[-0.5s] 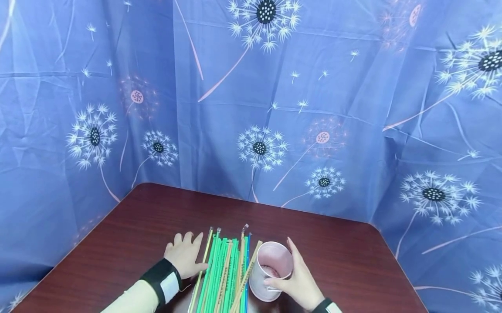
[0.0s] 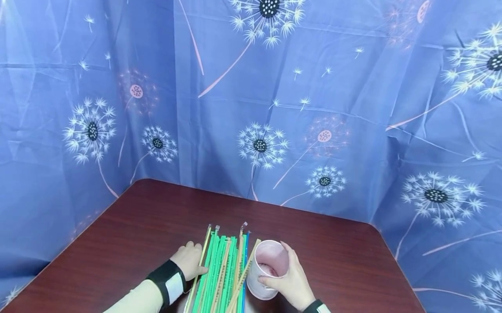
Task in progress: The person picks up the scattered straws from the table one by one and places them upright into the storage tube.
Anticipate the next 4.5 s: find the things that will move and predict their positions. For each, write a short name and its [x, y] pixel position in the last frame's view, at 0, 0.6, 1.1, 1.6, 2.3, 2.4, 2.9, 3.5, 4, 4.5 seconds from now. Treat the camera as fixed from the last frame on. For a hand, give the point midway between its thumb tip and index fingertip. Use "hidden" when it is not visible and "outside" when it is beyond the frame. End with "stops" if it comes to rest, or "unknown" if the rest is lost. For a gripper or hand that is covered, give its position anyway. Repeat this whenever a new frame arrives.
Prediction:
yellow straw in clear wrapper: [198, 268] [199, 266] [216, 244] [240, 235] [237, 218] [240, 222] [250, 241] [250, 239] [253, 233] [253, 233]
green wrapped straw: hidden hidden hidden hidden hidden hidden [211, 257] [211, 257] [207, 263] [203, 263]
left hand: [205, 264] [202, 266] [220, 242] [242, 231] [242, 220] [246, 227] [258, 253] [258, 256] [220, 258] [205, 261]

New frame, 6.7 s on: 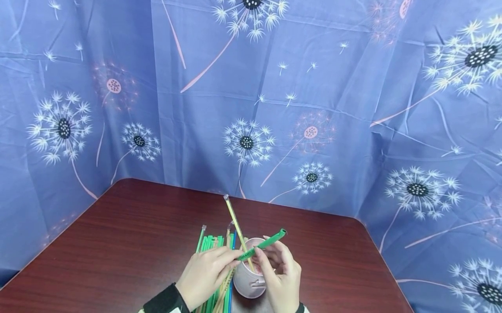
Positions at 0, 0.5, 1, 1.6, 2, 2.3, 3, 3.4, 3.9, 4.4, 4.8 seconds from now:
green wrapped straw: [246, 256] [254, 254] [286, 244] [296, 246] [290, 251] [287, 253] [282, 254] [281, 252] [278, 249] stops
green straw in clear wrapper: [197, 251] [197, 251] [197, 251] [194, 265] [194, 266] [195, 265] [195, 262] [196, 251] [199, 242] [202, 240] [213, 249]
left hand: [245, 260] [241, 264] [218, 264] [199, 268] [200, 271] [200, 271] [196, 264] [199, 257] [204, 244] [206, 241] [217, 250]
right hand: [262, 245] [270, 245] [301, 238] [309, 241] [303, 243] [298, 245] [287, 251] [286, 256] [284, 257] [280, 255] [257, 251]

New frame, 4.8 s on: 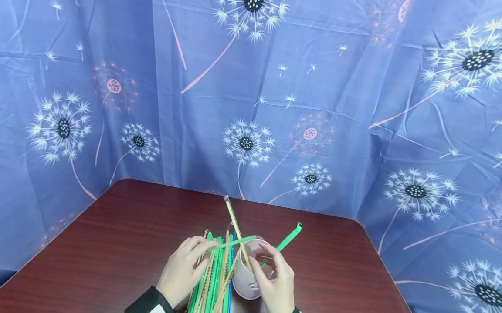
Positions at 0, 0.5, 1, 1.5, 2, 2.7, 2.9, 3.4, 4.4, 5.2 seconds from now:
green straw in clear wrapper: [219, 247] [237, 259] [242, 260] [259, 256] [286, 253] [306, 258] [303, 258] [293, 254] [285, 251] [287, 247]
brown paper-wrapped straw: [198, 270] [198, 270] [198, 270] [198, 270] [198, 270] [199, 265] [200, 266] [204, 255] [208, 236] [224, 247]
left hand: [216, 250] [230, 256] [229, 258] [223, 258] [206, 266] [203, 268] [203, 268] [205, 262] [212, 250] [223, 255]
right hand: [257, 252] [246, 261] [250, 260] [269, 251] [304, 245] [326, 250] [321, 248] [307, 244] [293, 241] [287, 247]

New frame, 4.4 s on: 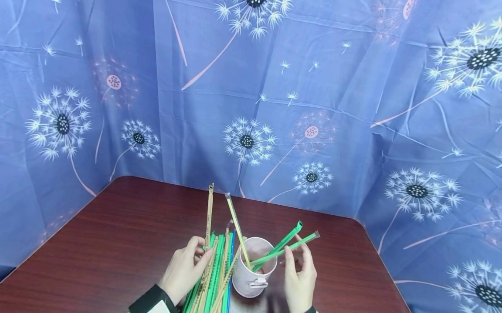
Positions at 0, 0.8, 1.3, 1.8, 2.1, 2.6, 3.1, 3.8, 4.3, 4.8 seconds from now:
brown paper-wrapped straw: [208, 235] [225, 245] [238, 254] [241, 260] [242, 261] [259, 257] [284, 253] [282, 254] [276, 253] [274, 253]
left hand: [212, 248] [223, 254] [230, 259] [233, 262] [234, 262] [231, 259] [212, 267] [206, 269] stops
right hand: [293, 240] [287, 246] [259, 253] [251, 261] [252, 262] [271, 253] [297, 247] [292, 248] [285, 247] [277, 253]

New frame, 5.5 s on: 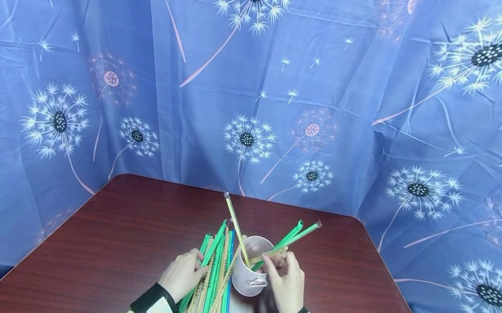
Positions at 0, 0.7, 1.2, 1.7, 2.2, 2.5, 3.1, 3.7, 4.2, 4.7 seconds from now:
brown paper-wrapped straw: [268, 256] [273, 253] [273, 255] [277, 248] stops
green wrapped straw: [206, 260] [206, 255] [208, 246] [222, 259] [237, 263] [238, 263] [260, 260] [288, 256] [289, 256] [276, 255]
left hand: [209, 264] [212, 260] [215, 250] [230, 263] [237, 267] [238, 268] [218, 260] [206, 274] [201, 276] [208, 268]
right hand: [272, 259] [273, 260] [271, 257] [262, 259] [260, 262] [262, 262] [281, 255] [313, 252] [309, 250] [290, 250]

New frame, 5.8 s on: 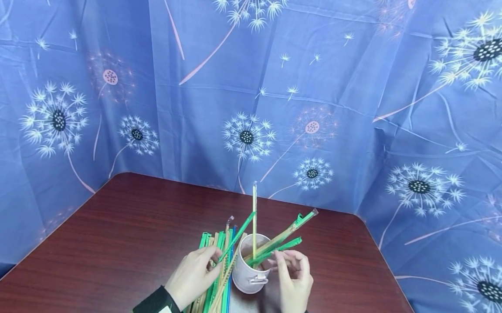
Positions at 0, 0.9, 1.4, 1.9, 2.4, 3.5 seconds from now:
green wrapped straw: [224, 254] [243, 263] [254, 262] [279, 252] [289, 255] [279, 252]
green wrapped straw: [202, 245] [202, 245] [202, 245] [202, 245] [196, 261] [209, 257]
left hand: [224, 260] [238, 266] [231, 261] [209, 267] [203, 272] [205, 264]
right hand: [285, 254] [263, 263] [269, 262] [297, 257] [307, 254] [286, 255]

